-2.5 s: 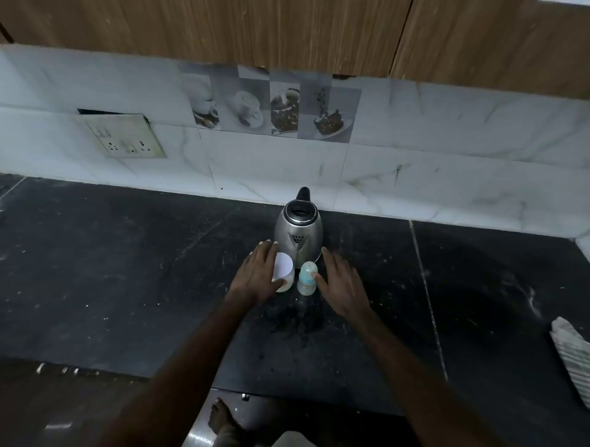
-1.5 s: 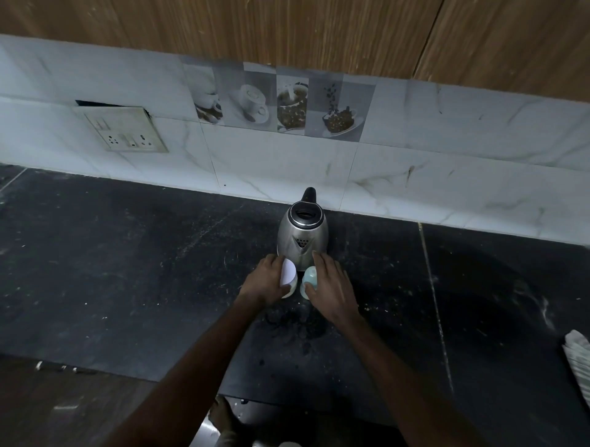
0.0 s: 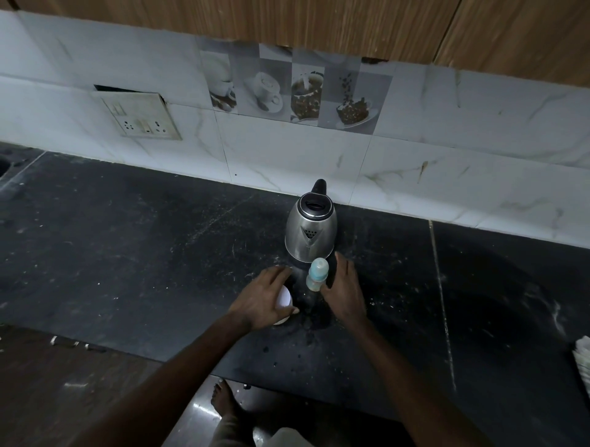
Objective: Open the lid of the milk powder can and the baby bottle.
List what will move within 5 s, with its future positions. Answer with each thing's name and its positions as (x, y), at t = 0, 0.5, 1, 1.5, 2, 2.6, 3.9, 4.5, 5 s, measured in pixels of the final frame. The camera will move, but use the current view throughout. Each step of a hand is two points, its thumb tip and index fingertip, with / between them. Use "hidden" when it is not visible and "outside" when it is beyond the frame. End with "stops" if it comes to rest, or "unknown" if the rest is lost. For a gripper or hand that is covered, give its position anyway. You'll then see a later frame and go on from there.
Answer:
round lavender-white jar lid: (283, 299) (271, 297) (271, 297) (280, 300) (280, 299) (280, 300) (286, 299) (285, 290) (243, 286)
clear baby bottle: (314, 283) (321, 292) (325, 321) stops
clear bottle cap: (319, 267) (325, 281) (329, 308) stops
blue bottle ring with teat: (317, 275) (323, 288) (327, 316) stops
left hand: (298, 307)/(289, 265) (317, 294)/(318, 274) (323, 314)/(325, 302) (280, 323)/(282, 276) (276, 321)/(279, 281) (282, 320)/(281, 284) (287, 311)/(280, 284) (301, 290)/(278, 296) (255, 287)/(234, 286)
right hand: (322, 288)/(337, 256) (319, 295)/(324, 280) (322, 324)/(332, 307) (319, 328)/(340, 289) (268, 325)/(297, 283) (264, 320)/(291, 287) (263, 322)/(290, 289) stops

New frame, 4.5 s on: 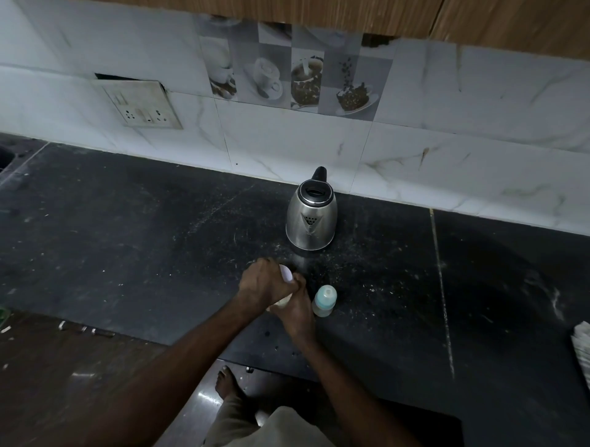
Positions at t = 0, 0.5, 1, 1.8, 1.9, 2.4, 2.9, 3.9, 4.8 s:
round lavender-white jar lid: (285, 275) (244, 271) (249, 290) stops
clear bottle cap: (327, 294) (327, 294) (327, 294) (328, 289) (327, 289) (323, 294) (326, 297) (358, 290) (355, 308)
left hand: (301, 275)/(278, 281) (256, 272)/(236, 272) (258, 307)/(237, 295) (334, 304)/(324, 283) (332, 305)/(322, 286) (331, 309)/(325, 290) (329, 312)/(323, 291) stops
right hand: (264, 304)/(289, 277) (264, 308)/(289, 277) (265, 309)/(291, 276) (327, 292)/(331, 279) (326, 290)/(331, 281) (319, 303)/(327, 283) (329, 308)/(322, 288) (353, 302)/(354, 277) (350, 328)/(362, 293)

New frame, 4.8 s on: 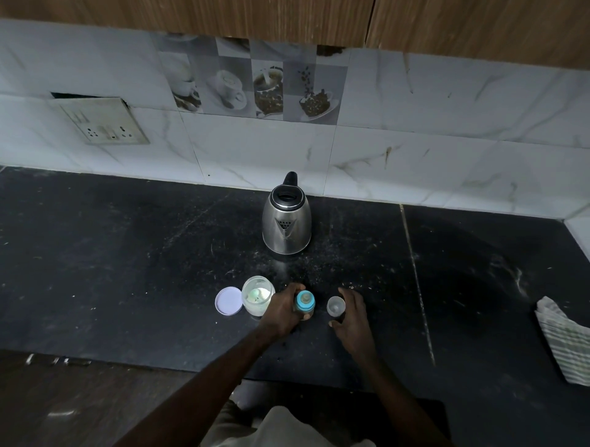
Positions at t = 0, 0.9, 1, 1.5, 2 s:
right hand: (332, 327)/(341, 291) (302, 309)/(303, 291) (305, 310)/(303, 290) (301, 310)/(304, 285) (297, 323)/(309, 312)

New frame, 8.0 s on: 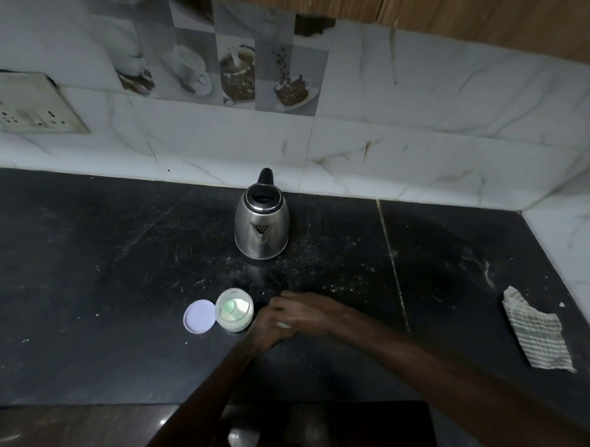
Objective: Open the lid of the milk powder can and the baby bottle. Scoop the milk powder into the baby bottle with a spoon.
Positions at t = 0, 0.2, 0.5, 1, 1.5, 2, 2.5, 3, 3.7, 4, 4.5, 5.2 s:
clear baby bottle: (283, 324) (287, 314) stops
blue bottle ring with teat: hidden (295, 297) (340, 286) (358, 313) (346, 317) (343, 315) (348, 318) stops
left hand: (285, 332)/(283, 319) (297, 330)/(294, 307) (306, 332)/(295, 309) (293, 333)/(293, 306) (292, 333)/(289, 294) (276, 330)/(280, 284) (233, 336)/(221, 285) (239, 327)/(234, 296) (240, 340)/(241, 297) (239, 337)/(237, 294) stops

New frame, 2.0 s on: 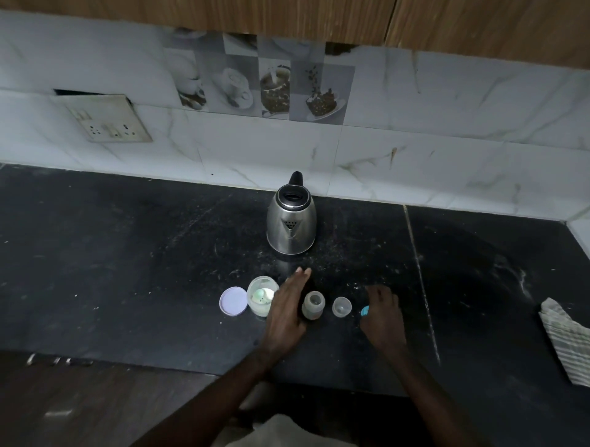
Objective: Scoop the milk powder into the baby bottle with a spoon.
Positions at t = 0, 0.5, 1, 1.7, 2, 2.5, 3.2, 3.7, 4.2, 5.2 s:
pale green measuring scoop: (260, 296) (260, 296) hidden hidden hidden hidden (268, 292) (270, 295) (275, 291) (322, 296)
left hand: (299, 312)/(305, 271) (262, 318)/(254, 272) (267, 310)/(264, 284) (268, 321)/(270, 284) (267, 319)/(267, 282) (268, 322)/(267, 283) (268, 321)/(267, 280) (270, 318)/(266, 279) (269, 317)/(263, 278) (316, 307)/(305, 263)
right hand: (368, 326)/(369, 297) (283, 290)/(278, 286) (259, 293)/(264, 286) (264, 312)/(265, 316) (265, 298)/(267, 290) (276, 305)/(275, 305) (281, 297)/(276, 300) (288, 308)/(287, 315) (287, 297)/(284, 297) (333, 307)/(330, 304)

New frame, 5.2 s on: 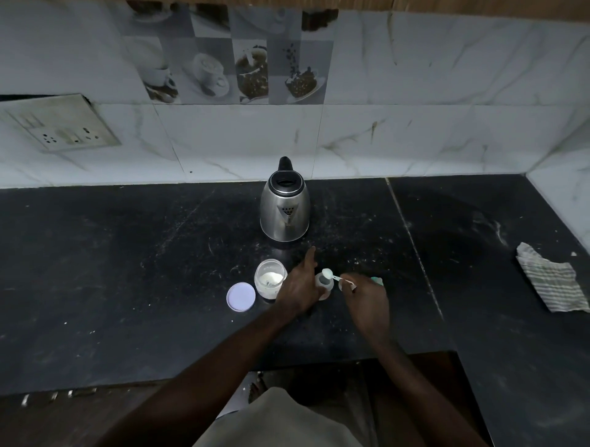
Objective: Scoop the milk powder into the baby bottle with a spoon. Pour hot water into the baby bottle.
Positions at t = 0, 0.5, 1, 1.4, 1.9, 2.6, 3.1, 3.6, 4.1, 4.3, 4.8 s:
pale green measuring scoop: (332, 276) (328, 282) (329, 279) (329, 280) (330, 254) (271, 277) stops
left hand: (327, 287)/(309, 247) (326, 289)/(312, 250) (324, 289)/(314, 254) (324, 289)/(314, 254) (309, 277)/(302, 247) (256, 303)/(239, 274) (262, 294)/(246, 268) (287, 234)/(269, 213) (287, 225)/(264, 201) (291, 224)/(266, 194) (295, 228)/(272, 194)
right hand: (345, 284)/(342, 282) (343, 297)/(341, 290) (343, 296)/(342, 292) (344, 296)/(342, 293) (340, 267)/(340, 265) (277, 274)/(277, 275) (283, 271)/(282, 276) (314, 216)/(312, 219) (282, 152)/(289, 171) (280, 157)/(283, 175) (289, 166)/(292, 183)

